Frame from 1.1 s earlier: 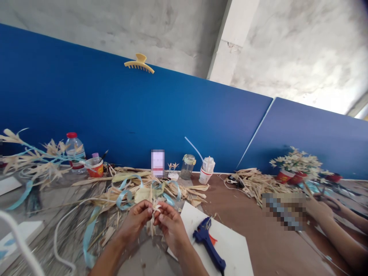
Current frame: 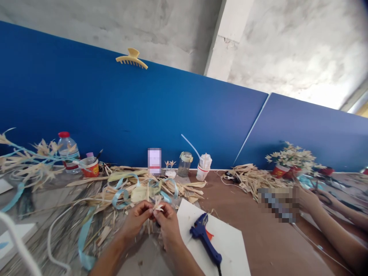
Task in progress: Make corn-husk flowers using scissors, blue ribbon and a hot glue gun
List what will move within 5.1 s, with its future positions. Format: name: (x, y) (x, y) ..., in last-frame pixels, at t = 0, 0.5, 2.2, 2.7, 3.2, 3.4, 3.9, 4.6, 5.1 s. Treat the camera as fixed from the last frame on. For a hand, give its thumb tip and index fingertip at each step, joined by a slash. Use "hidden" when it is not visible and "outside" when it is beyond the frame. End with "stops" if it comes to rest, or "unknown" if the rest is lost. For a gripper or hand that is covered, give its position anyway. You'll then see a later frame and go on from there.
small corn-husk flower: (158, 206) (157, 207) (147, 207) (144, 202) stops
left hand: (156, 208)/(154, 212) (153, 208)/(152, 214) (149, 205)/(149, 211) (148, 201)/(145, 206) (148, 200)/(144, 205) (148, 201)/(145, 205) (148, 201)/(145, 205) (147, 199)/(146, 208) (146, 201)/(143, 204)
right hand: (153, 210)/(157, 211) (154, 210)/(155, 210) (163, 202)/(160, 210) (158, 208)/(156, 208) (156, 208)/(155, 211) (156, 209)/(158, 215) (157, 208)/(158, 213) (159, 204)/(158, 212) (159, 205)/(158, 213)

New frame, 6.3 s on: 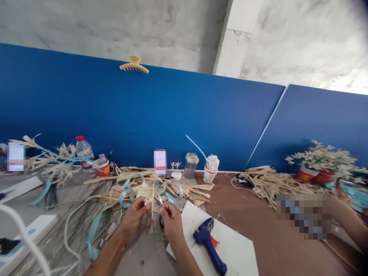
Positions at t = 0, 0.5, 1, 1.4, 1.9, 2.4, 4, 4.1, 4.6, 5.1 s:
small corn-husk flower: (147, 202) (146, 202) (147, 202) (146, 201) (140, 193) (135, 190) stops
long light-blue ribbon: (137, 189) (137, 189) (137, 189) (137, 189) (137, 189) (137, 189) (164, 182) (167, 177) (169, 126) (148, 218)
left hand: (152, 205)/(148, 205) (149, 201)/(150, 205) (152, 206)/(148, 207) (148, 200)/(149, 204) (140, 195)/(144, 192) (137, 195)/(137, 195) stops
right hand: (162, 208)/(160, 211) (162, 207)/(160, 212) (162, 208)/(160, 213) (165, 203)/(162, 213) (169, 205)/(166, 205) (169, 208)/(165, 207) (175, 170)/(175, 174) (178, 160)/(179, 164) (207, 98)/(204, 99) (176, 178)/(176, 185)

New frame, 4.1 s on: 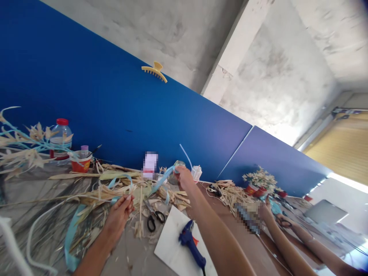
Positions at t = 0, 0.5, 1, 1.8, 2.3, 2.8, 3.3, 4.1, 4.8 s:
small corn-husk flower: (131, 190) (132, 190) (133, 189) (133, 191) (138, 190) (146, 198) (148, 200) (147, 206) (149, 206)
long light-blue ribbon: (161, 181) (190, 138) (143, 221) (143, 221) (145, 223) (145, 226) (146, 228) stops
left hand: (134, 197)/(134, 198) (133, 197)/(133, 198) (133, 197)/(132, 197) (133, 196)/(132, 197) (139, 199)/(136, 198) (145, 204)/(144, 202) (149, 207)/(146, 203) (147, 208)/(144, 205) (150, 209)/(147, 206)
right hand: (174, 166)/(174, 170) (220, 124)/(217, 123) (178, 183)/(176, 189) (148, 177)/(147, 182) (162, 193)/(163, 197) (149, 204)/(151, 206) (147, 210)/(149, 202) (147, 213)/(146, 207) (150, 210)/(151, 212)

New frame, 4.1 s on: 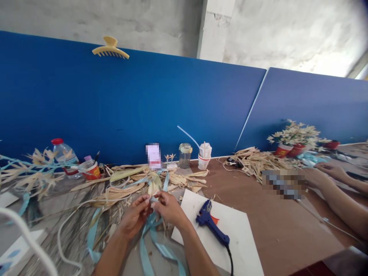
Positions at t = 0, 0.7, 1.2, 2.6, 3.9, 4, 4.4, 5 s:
small corn-husk flower: (152, 199) (154, 198) (154, 198) (151, 193) (148, 193) (148, 193) (148, 195) (145, 194)
dark blue hot glue gun: (209, 221) (209, 221) (209, 221) (209, 221) (210, 205) (212, 200) (180, 199) (175, 198)
left hand: (151, 200)/(149, 198) (153, 201)/(153, 198) (155, 199)/(154, 197) (151, 199)/(148, 198) (150, 200)/(145, 197) (149, 201)/(145, 197) (150, 200)/(145, 197) (146, 197)/(142, 194)
right hand: (154, 205)/(152, 199) (156, 201)/(157, 203) (155, 197)/(156, 202) (165, 189)/(165, 187) (214, 214)/(213, 205) (213, 208)/(213, 201) (177, 207)/(176, 205) (175, 201)/(168, 207)

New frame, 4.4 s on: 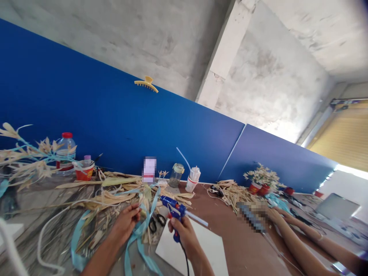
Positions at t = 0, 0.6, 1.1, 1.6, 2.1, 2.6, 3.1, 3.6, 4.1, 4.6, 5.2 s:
dark blue hot glue gun: (175, 210) (169, 210) (171, 209) (181, 204) (163, 216) (162, 216) stops
left hand: (143, 210)/(139, 206) (140, 206)/(136, 202) (146, 209)/(142, 205) (137, 205)/(134, 201) (142, 208)/(140, 204) stops
right hand: (172, 216)/(169, 217) (169, 212)/(160, 219) (174, 209)/(162, 219) (183, 206)/(172, 211) (162, 220)/(154, 226) (158, 219)/(154, 225) (157, 222)/(154, 228) (157, 226)/(157, 230) stops

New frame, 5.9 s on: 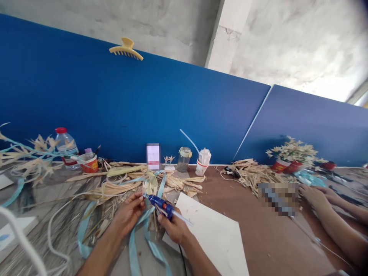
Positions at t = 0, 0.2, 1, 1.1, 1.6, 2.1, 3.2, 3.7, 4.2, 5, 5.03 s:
dark blue hot glue gun: (163, 207) (163, 207) (163, 207) (164, 206) (163, 208) (162, 208) (167, 206) (176, 209) (181, 214) (187, 220) (187, 220)

